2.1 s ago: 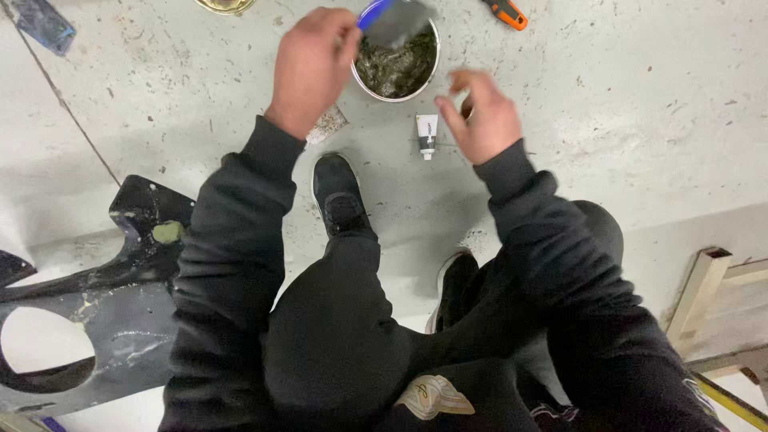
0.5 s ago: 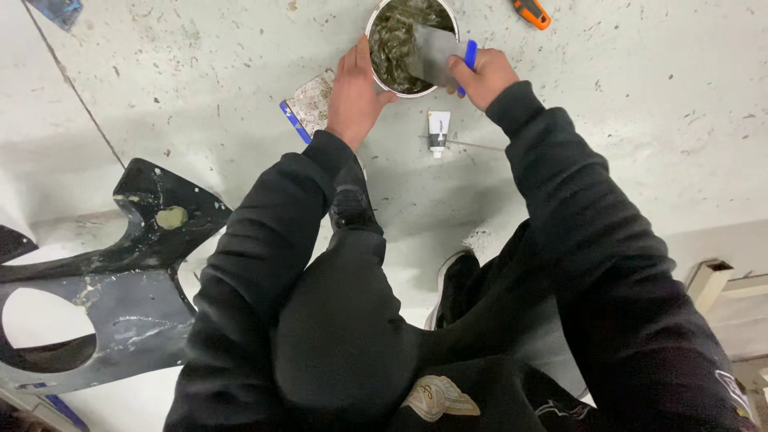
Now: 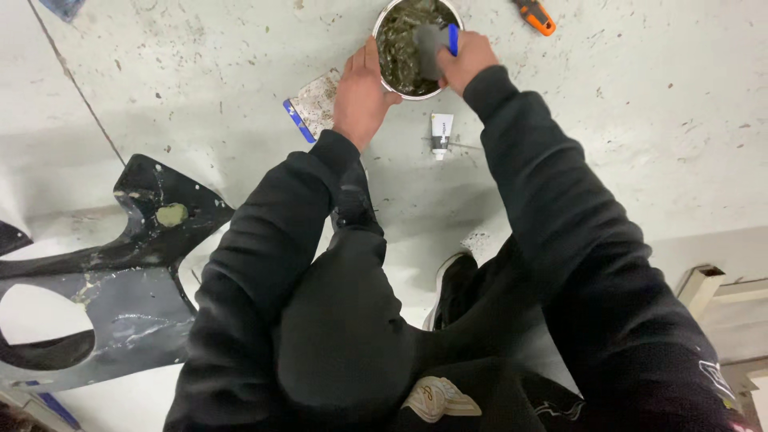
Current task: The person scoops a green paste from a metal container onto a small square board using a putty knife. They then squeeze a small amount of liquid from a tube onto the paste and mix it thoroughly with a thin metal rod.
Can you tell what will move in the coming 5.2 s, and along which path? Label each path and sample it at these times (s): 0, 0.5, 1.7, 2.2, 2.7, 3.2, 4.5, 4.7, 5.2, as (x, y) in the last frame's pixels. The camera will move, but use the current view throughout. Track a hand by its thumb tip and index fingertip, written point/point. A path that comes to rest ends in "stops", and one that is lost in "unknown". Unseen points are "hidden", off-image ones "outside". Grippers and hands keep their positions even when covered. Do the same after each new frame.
clean metal putty knife with blue grip: (434, 46) (438, 64) (467, 65) (437, 60) (433, 63) (466, 49) (448, 137) (453, 133) (463, 58)
wide stained spreader with blue grip: (312, 106) (312, 106) (324, 101) (324, 101) (325, 108) (323, 104) (367, 115) (365, 115) (349, 93)
left hand: (400, 95)/(373, 40) (399, 98)/(371, 39) (332, 125)/(283, 88) (330, 124)/(294, 96) (316, 113)/(306, 117) (304, 96)/(307, 99) (342, 103)/(344, 112) (345, 107)/(350, 116) (330, 98)/(339, 102)
right hand: (440, 48)/(446, 64) (444, 65)/(443, 63) (473, 72)/(478, 45) (443, 64)/(441, 42) (443, 74)/(450, 53) (477, 59)/(479, 47) (471, 154)/(454, 149) (475, 151)/(456, 145) (472, 68)/(472, 48)

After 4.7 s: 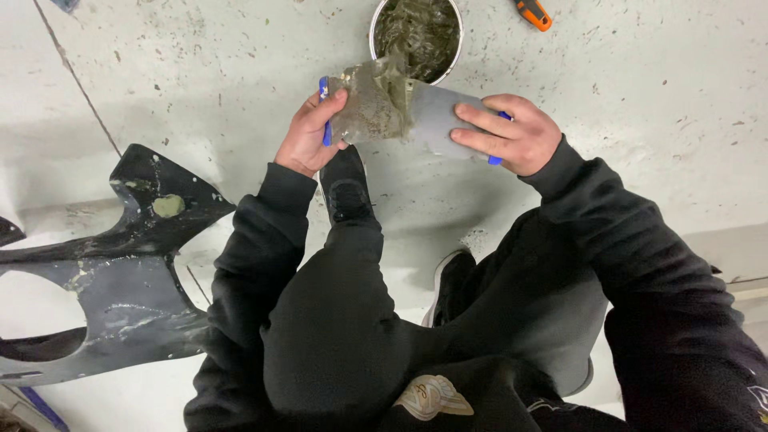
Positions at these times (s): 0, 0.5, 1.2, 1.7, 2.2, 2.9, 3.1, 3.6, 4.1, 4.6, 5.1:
clean metal putty knife with blue grip: (451, 122) (462, 51) (428, 57) (431, 51) (422, 56) (418, 60) (419, 58) (427, 60) (479, 33) (512, 26) (478, 30)
wide stained spreader with blue grip: (365, 103) (348, 82) (323, 76) (328, 81) (330, 73) (322, 70) (318, 72) (322, 72) (337, 58) (354, 36) (377, 59)
left hand: (344, 96)/(349, 106) (330, 87)/(338, 92) (302, 84)/(308, 78) (309, 91)/(311, 89) (308, 84)/(313, 75) (300, 79)/(307, 74) (296, 85)/(300, 75) (299, 85)/(303, 81) (316, 68)/(320, 61) (340, 46)/(344, 50) (351, 58)/(358, 47)
right hand: (473, 140)/(454, 133) (471, 61)/(470, 42) (446, 59)/(445, 49) (441, 54)/(444, 61) (422, 65)/(436, 39) (420, 75)/(428, 90) (424, 67)/(425, 71) (436, 76)/(443, 87) (487, 49)/(494, 58) (522, 34)/(522, 47) (485, 41)/(485, 53)

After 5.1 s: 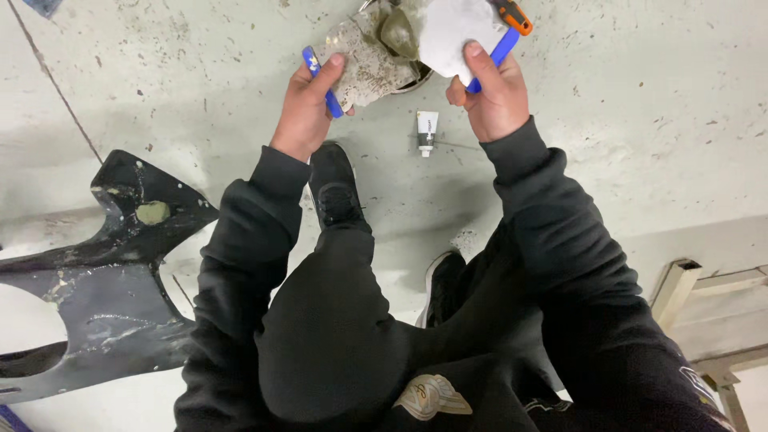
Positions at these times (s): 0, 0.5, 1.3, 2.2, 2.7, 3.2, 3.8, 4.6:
clean metal putty knife with blue grip: (462, 36) (417, 72) (433, 113) (451, 103) (431, 117) (439, 65) (400, 101) (468, 66)
wide stained spreader with blue grip: (364, 65) (359, 87) (345, 80) (355, 83) (350, 84) (342, 87) (353, 108) (360, 89)
left hand: (338, 63)/(345, 53) (339, 75)/(335, 79) (320, 82)/(322, 89) (341, 81)/(334, 94) (336, 80)/(329, 97) (324, 85)/(320, 92) (338, 90)/(344, 98) (335, 86)/(344, 98)
right hand: (470, 46)/(469, 58) (440, 88)/(426, 66) (465, 118)/(445, 115) (458, 107)/(434, 85) (432, 121)/(416, 102) (453, 92)/(445, 71) (420, 143)/(407, 107) (467, 102)/(454, 85)

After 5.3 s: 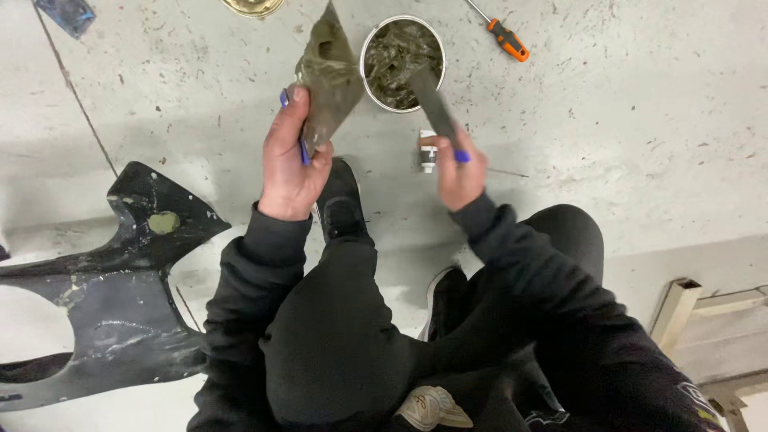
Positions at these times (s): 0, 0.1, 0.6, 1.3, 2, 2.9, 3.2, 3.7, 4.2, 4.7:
clean metal putty knife with blue grip: (438, 112) (452, 107) (467, 132) (461, 107) (483, 82) (431, 142) (453, 101) (443, 89) (429, 97) (438, 91)
wide stained spreader with blue grip: (325, 82) (338, 87) (376, 99) (369, 96) (362, 90) (348, 92) (327, 106) (332, 126) (333, 135) (338, 135)
left hand: (300, 90)/(310, 108) (312, 91)/(317, 106) (365, 114)/(356, 132) (353, 117)/(350, 130) (348, 114)/(345, 122) (325, 93)/(330, 106) (306, 106)/(310, 120) (322, 130)/(321, 129) (323, 139)/(321, 135) (326, 137)/(320, 141)
right hand: (447, 140)/(445, 115) (460, 139)/(448, 133) (477, 145)/(462, 133) (473, 136)/(459, 127) (493, 123)/(485, 114) (460, 169)/(440, 142) (475, 101)/(467, 100) (463, 94)/(458, 95) (453, 95)/(454, 106) (461, 95)/(456, 99)

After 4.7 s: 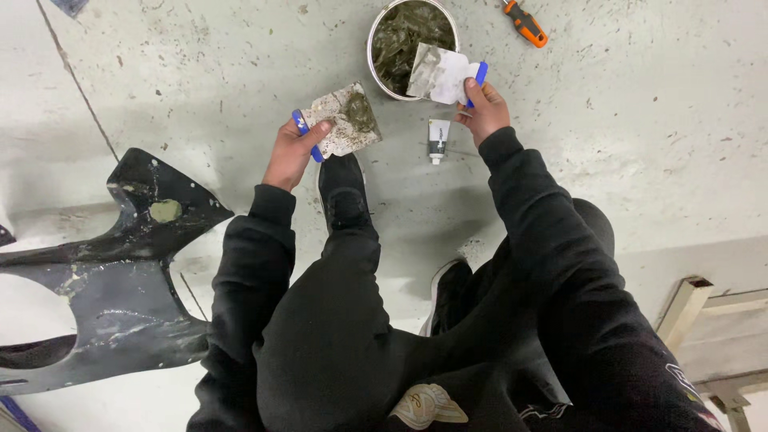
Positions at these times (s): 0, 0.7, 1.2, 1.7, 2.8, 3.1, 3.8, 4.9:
clean metal putty knife with blue grip: (445, 76) (455, 62) (453, 42) stops
wide stained spreader with blue grip: (340, 121) (337, 120) (326, 112) (332, 118) (337, 115) (336, 114) (312, 85) (354, 101)
small white and grey tube: (438, 140) (438, 140) (438, 140) (438, 140) (435, 135) (438, 136) (371, 170) (345, 173)
left hand: (327, 124)/(322, 128) (326, 122)/(324, 123) (317, 112)/(317, 103) (323, 119)/(325, 115) (338, 113)/(332, 113) (339, 110)/(330, 115) (279, 88)/(301, 96) (313, 106)/(330, 123)
right hand: (469, 80)/(464, 84) (478, 80)/(474, 86) (459, 69)/(459, 72) (460, 66)/(458, 66) (421, 144)/(448, 142) (428, 144)/(448, 144) (380, 170)/(370, 162) (345, 173)/(345, 159)

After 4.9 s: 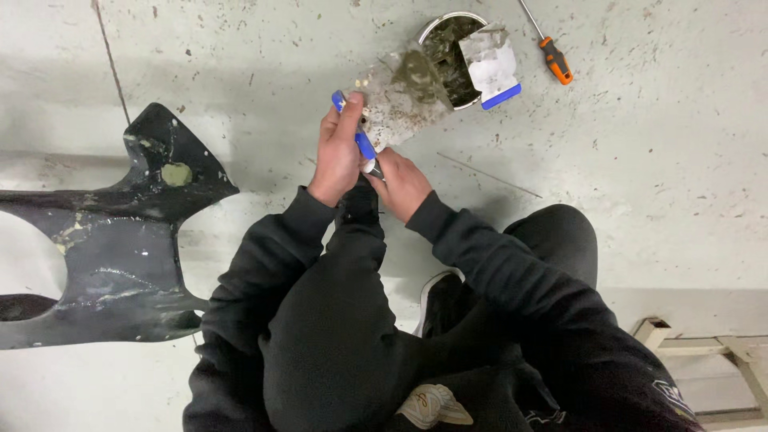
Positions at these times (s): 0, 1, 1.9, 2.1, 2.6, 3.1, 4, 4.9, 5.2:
wide stained spreader with blue grip: (396, 102) (405, 108) (278, 134) (294, 129) (326, 105) (330, 100) (405, 149) (413, 154) (413, 150)
small white and grey tube: (374, 169) (370, 179) (307, 216) (321, 205) (329, 187) (380, 167) (518, 126) (492, 119) (488, 115)
left hand: (356, 98)/(368, 118) (366, 114)/(370, 135) (242, 157)/(255, 173) (256, 146)/(272, 159) (285, 126)/(298, 116) (295, 116)/(290, 150) (383, 146)/(378, 166) stops
right hand: (366, 170)/(368, 157) (369, 183)/(361, 166) (333, 197)/(322, 191) (336, 207)/(341, 186) (355, 186)/(338, 164) (384, 177)/(390, 152) (545, 113)/(528, 109) (503, 113)/(492, 100) (501, 108)/(490, 97)

